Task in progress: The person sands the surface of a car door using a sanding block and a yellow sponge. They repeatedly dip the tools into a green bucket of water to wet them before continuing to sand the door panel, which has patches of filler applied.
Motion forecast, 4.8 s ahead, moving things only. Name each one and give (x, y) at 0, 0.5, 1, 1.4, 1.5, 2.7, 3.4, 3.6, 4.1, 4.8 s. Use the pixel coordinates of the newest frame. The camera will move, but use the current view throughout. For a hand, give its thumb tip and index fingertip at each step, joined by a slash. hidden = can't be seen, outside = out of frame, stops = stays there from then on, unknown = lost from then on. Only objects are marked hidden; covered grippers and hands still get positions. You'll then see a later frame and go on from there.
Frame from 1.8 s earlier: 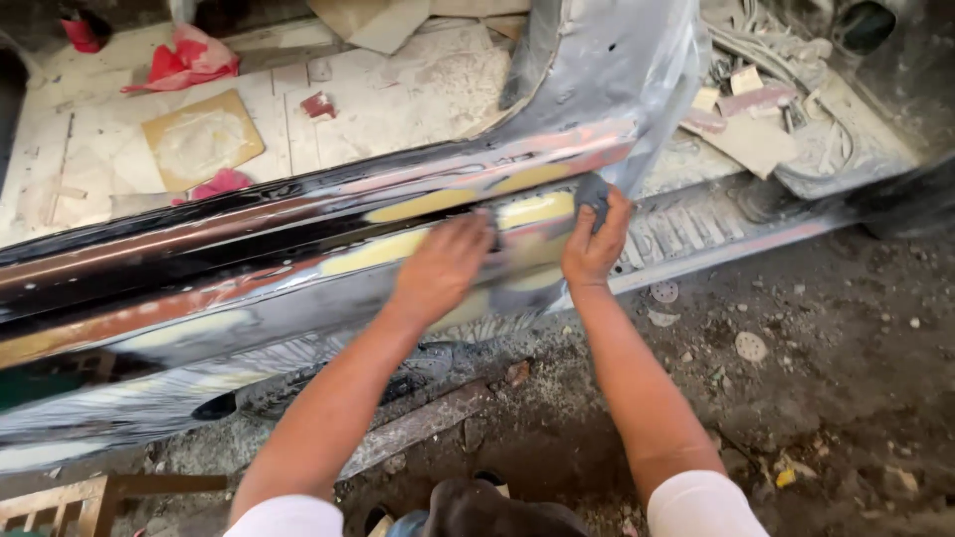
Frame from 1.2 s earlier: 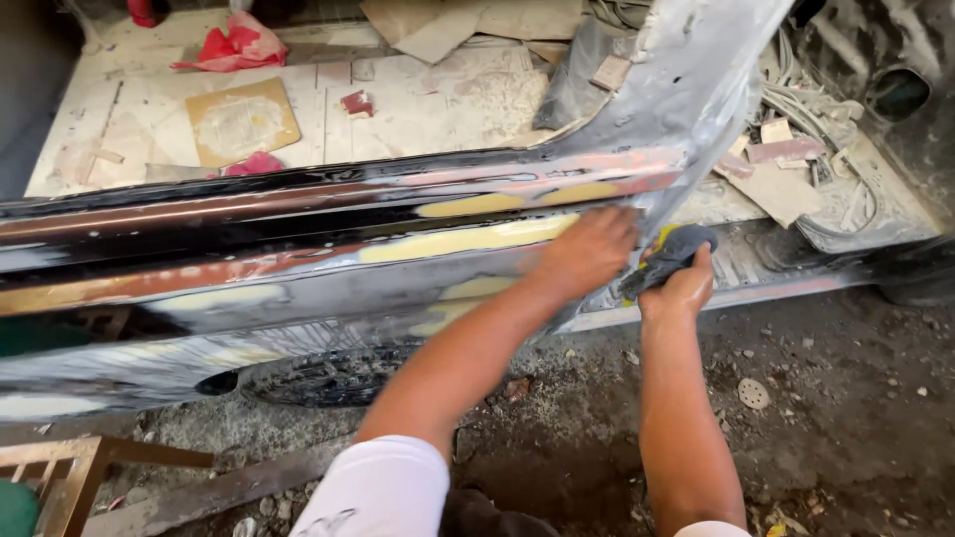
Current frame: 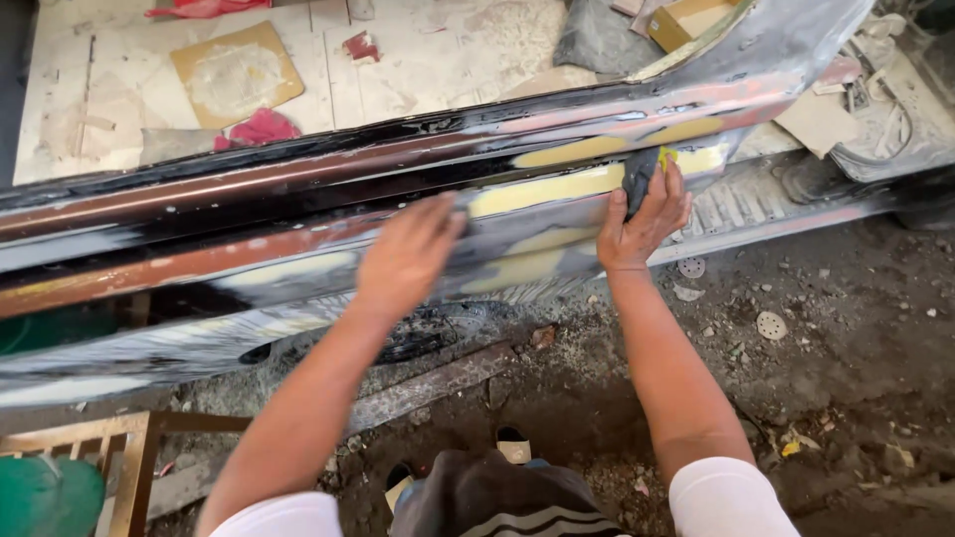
small dark sanding block: (461, 213) (518, 204) (559, 196) (335, 238) (338, 241) (634, 224) (648, 223) (651, 223) (661, 222) (529, 224)
yellow and gray sponge cloth: (645, 175) (654, 178) (650, 181) (425, 203) (394, 210) (731, 209) (719, 217) (724, 214) (698, 225) (645, 222)
left hand: (437, 244)/(454, 213) (498, 238)/(514, 205) (543, 229)/(552, 197) (346, 271)/(337, 246) (349, 268)/(339, 243) (604, 247)/(618, 231) (651, 250)/(666, 236) (691, 244)/(707, 229) (634, 246)/(647, 232) (496, 252)/(509, 237)
right hand: (618, 191)/(656, 164) (628, 193)/(666, 168) (627, 194)/(661, 171) (435, 236)/(425, 215) (394, 250)/(384, 223) (724, 204)/(724, 203) (719, 214)/(716, 211) (721, 211)/(716, 210) (689, 221)/(704, 211) (633, 220)/(657, 209)

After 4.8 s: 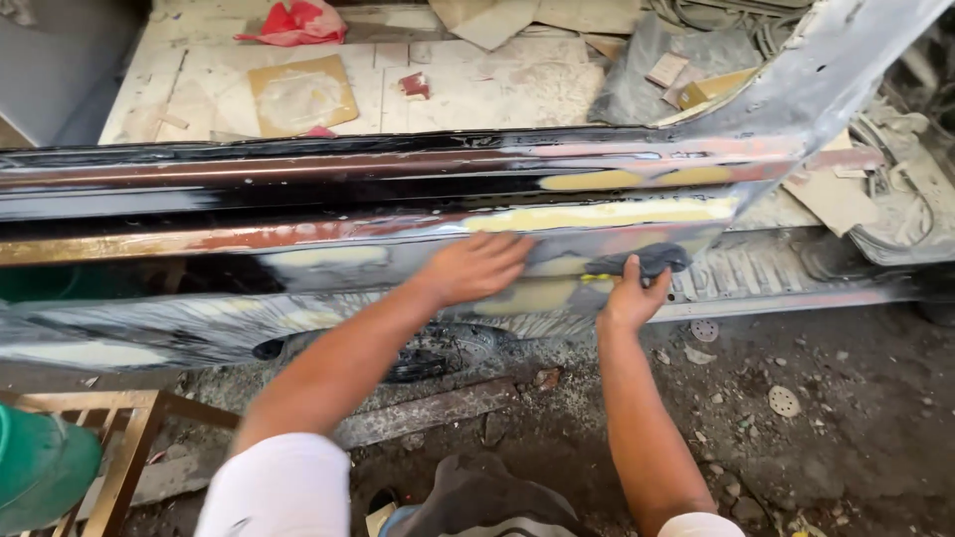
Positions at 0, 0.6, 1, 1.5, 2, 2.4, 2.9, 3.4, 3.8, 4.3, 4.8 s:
small dark sanding block: (531, 251) (444, 234) (447, 211) (480, 190) (600, 170) (585, 179) (581, 179) (593, 178) (657, 179) hidden hidden
yellow and gray sponge cloth: (645, 263) (470, 143) (682, 148) (715, 151) (716, 144) (721, 159) (715, 160) (745, 165) (764, 206) hidden hidden
left hand: (498, 273)/(511, 260) (447, 262)/(444, 235) (448, 238)/(449, 215) (465, 213)/(477, 196) (569, 202)/(592, 176) (558, 213)/(581, 182) (550, 215)/(573, 180) (568, 216)/(590, 184) (626, 213)/(650, 178) (751, 216)/(783, 181) (743, 220)/(776, 189)
right hand: (633, 259)/(657, 251) (460, 183)/(459, 154) (648, 170)/(673, 159) (678, 174)/(705, 157) (678, 172)/(706, 153) (685, 178)/(715, 161) (676, 179)/(705, 163) (705, 189)/(737, 176) (738, 219)/(761, 212) (617, 267)/(630, 229) (606, 264)/(626, 227)

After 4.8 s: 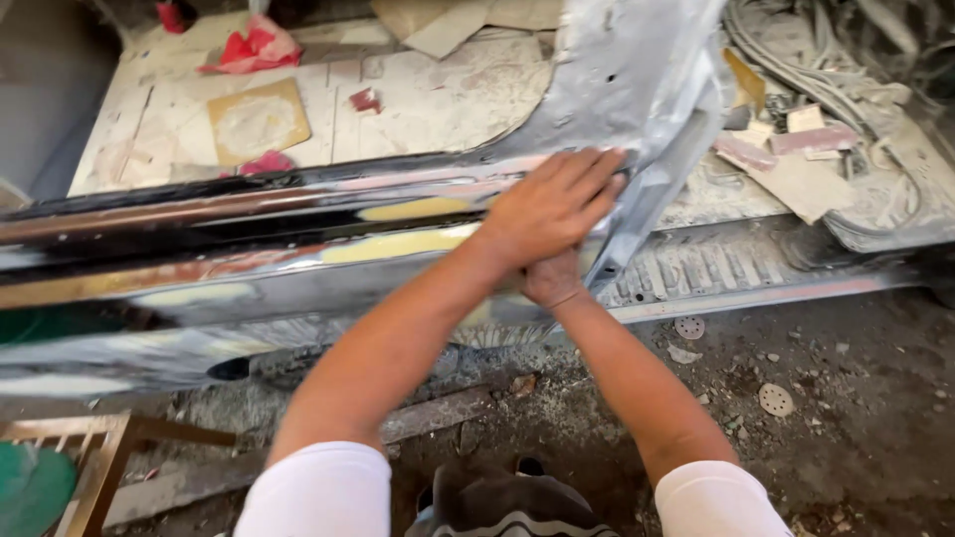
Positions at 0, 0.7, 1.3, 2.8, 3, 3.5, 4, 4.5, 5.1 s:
small dark sanding block: hidden hidden (538, 179) (248, 220) (371, 203) (307, 207) (132, 260) (345, 302) (405, 336)
yellow and gray sponge cloth: hidden hidden (541, 213) (572, 149) (575, 149) (561, 159) (249, 205) (585, 250) (447, 341)
left hand: (587, 212)/(612, 176) (584, 215)/(589, 197) (511, 224)/(518, 205) (252, 241)/(232, 221) (357, 231)/(361, 207) (297, 227)/(290, 218) (160, 265)/(114, 256) (359, 321)/(339, 300) (417, 369)/(383, 327)
right hand: (504, 265)/(516, 225) (512, 256)/(519, 220) (511, 247)/(520, 221) (556, 135)/(581, 144) (559, 140)/(581, 145) (545, 157)/(563, 156) (283, 217)/(246, 188) (594, 225)/(601, 215) (422, 333)/(421, 311)

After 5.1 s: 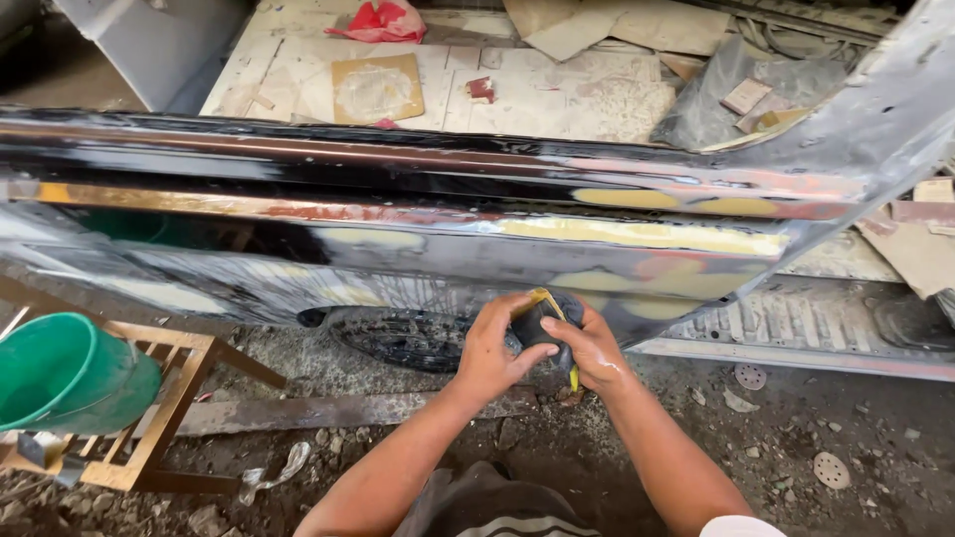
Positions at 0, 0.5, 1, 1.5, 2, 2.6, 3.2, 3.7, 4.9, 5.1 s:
small dark sanding block: (537, 319) (403, 321) (138, 376) outside outside outside outside (19, 435) (20, 411) (26, 416)
yellow and gray sponge cloth: (567, 334) (442, 327) (147, 352) outside outside outside (56, 391) (165, 397) (131, 372) (146, 376)
left hand: (554, 353)/(532, 305) (387, 338)/(380, 320) (143, 380)/(143, 368) outside outside outside outside (20, 440)/(14, 446) (18, 417)/(20, 421) (25, 421)/(26, 425)
right hand: (547, 321)/(544, 300) (419, 315)/(424, 304) (118, 358)/(130, 343) outside outside outside (66, 396)/(73, 393) (172, 411)/(175, 406) (143, 379)/(145, 376) (152, 386)/(156, 383)

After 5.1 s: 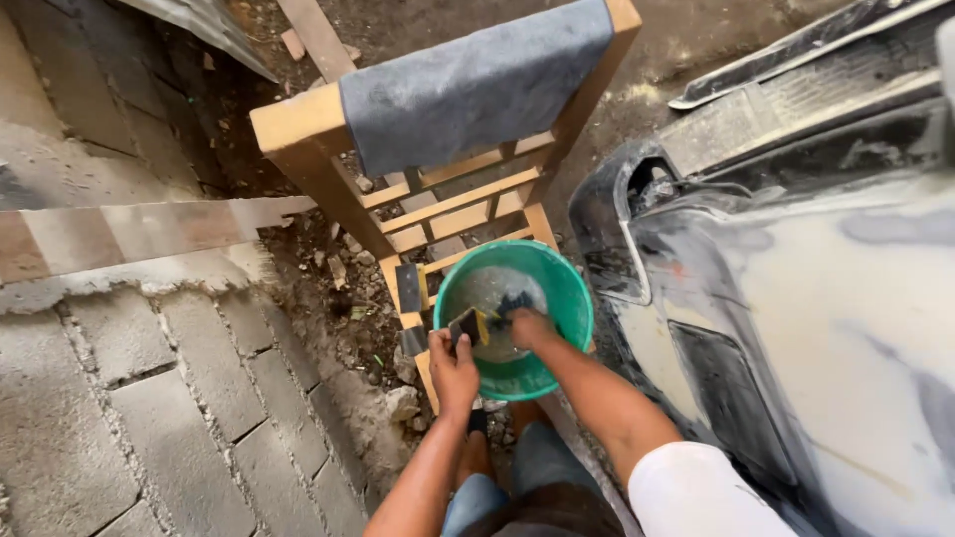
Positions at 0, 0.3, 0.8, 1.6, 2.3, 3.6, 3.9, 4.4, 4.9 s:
small dark sanding block: (467, 328) (465, 324) (491, 324) (483, 322) (502, 330) (556, 334) (565, 342) (556, 322) (549, 332)
yellow and gray sponge cloth: (513, 309) (518, 354) (518, 324) (519, 347) (536, 330) (583, 314) (588, 308) (588, 355) (592, 341)
left hand: (465, 337)/(459, 337) (461, 332)/(452, 334) (493, 333)/(483, 335) (478, 330)/(471, 326) (497, 334)/(488, 328) (567, 342)/(543, 332) (545, 330)/(539, 316) stops
right hand: (514, 332)/(513, 324) (540, 372)/(540, 358) (518, 309)/(515, 302) (533, 349)/(533, 336) (550, 302)/(530, 306) (563, 330)/(573, 304) (571, 332)/(581, 294) (591, 324)/(577, 308) (573, 335)/(575, 326)

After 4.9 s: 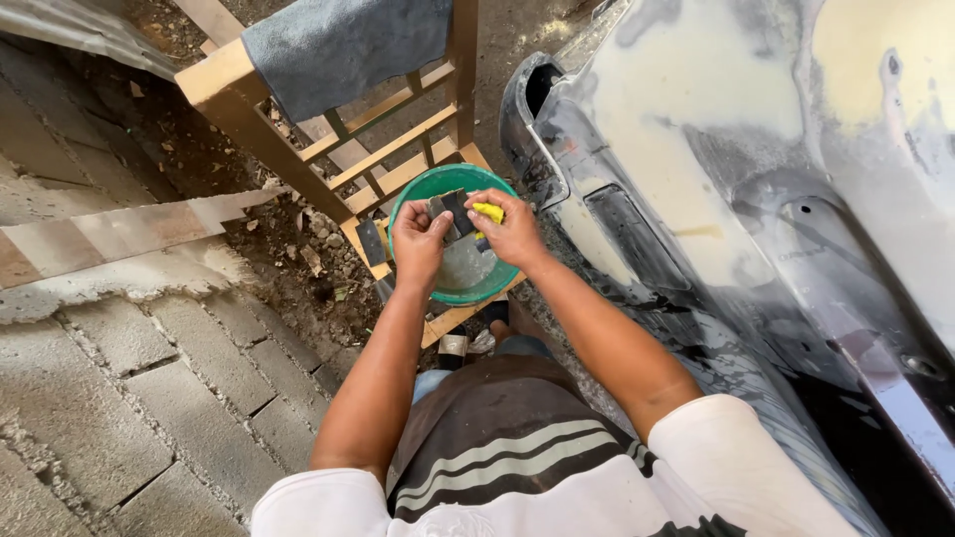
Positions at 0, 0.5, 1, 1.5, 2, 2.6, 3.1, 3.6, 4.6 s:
small dark sanding block: (451, 216) (472, 202) (462, 195) (471, 179) (478, 175) (550, 222) (696, 371) outside outside
yellow and gray sponge cloth: (488, 216) (483, 233) (482, 223) (477, 214) (459, 210) (520, 228) (646, 361) outside outside
left hand: (449, 212)/(438, 209) (460, 202)/(468, 197) (447, 199)/(454, 183) (475, 206)/(471, 191) (460, 221)/(462, 213) (516, 201)/(521, 182) (658, 332)/(665, 337) outside outside
right hand: (469, 214)/(470, 206) (471, 195)/(470, 190) (475, 196)/(473, 189) (462, 185)/(471, 181) (498, 163)/(481, 157) (530, 203)/(541, 212) (678, 381)/(681, 379) outside outside

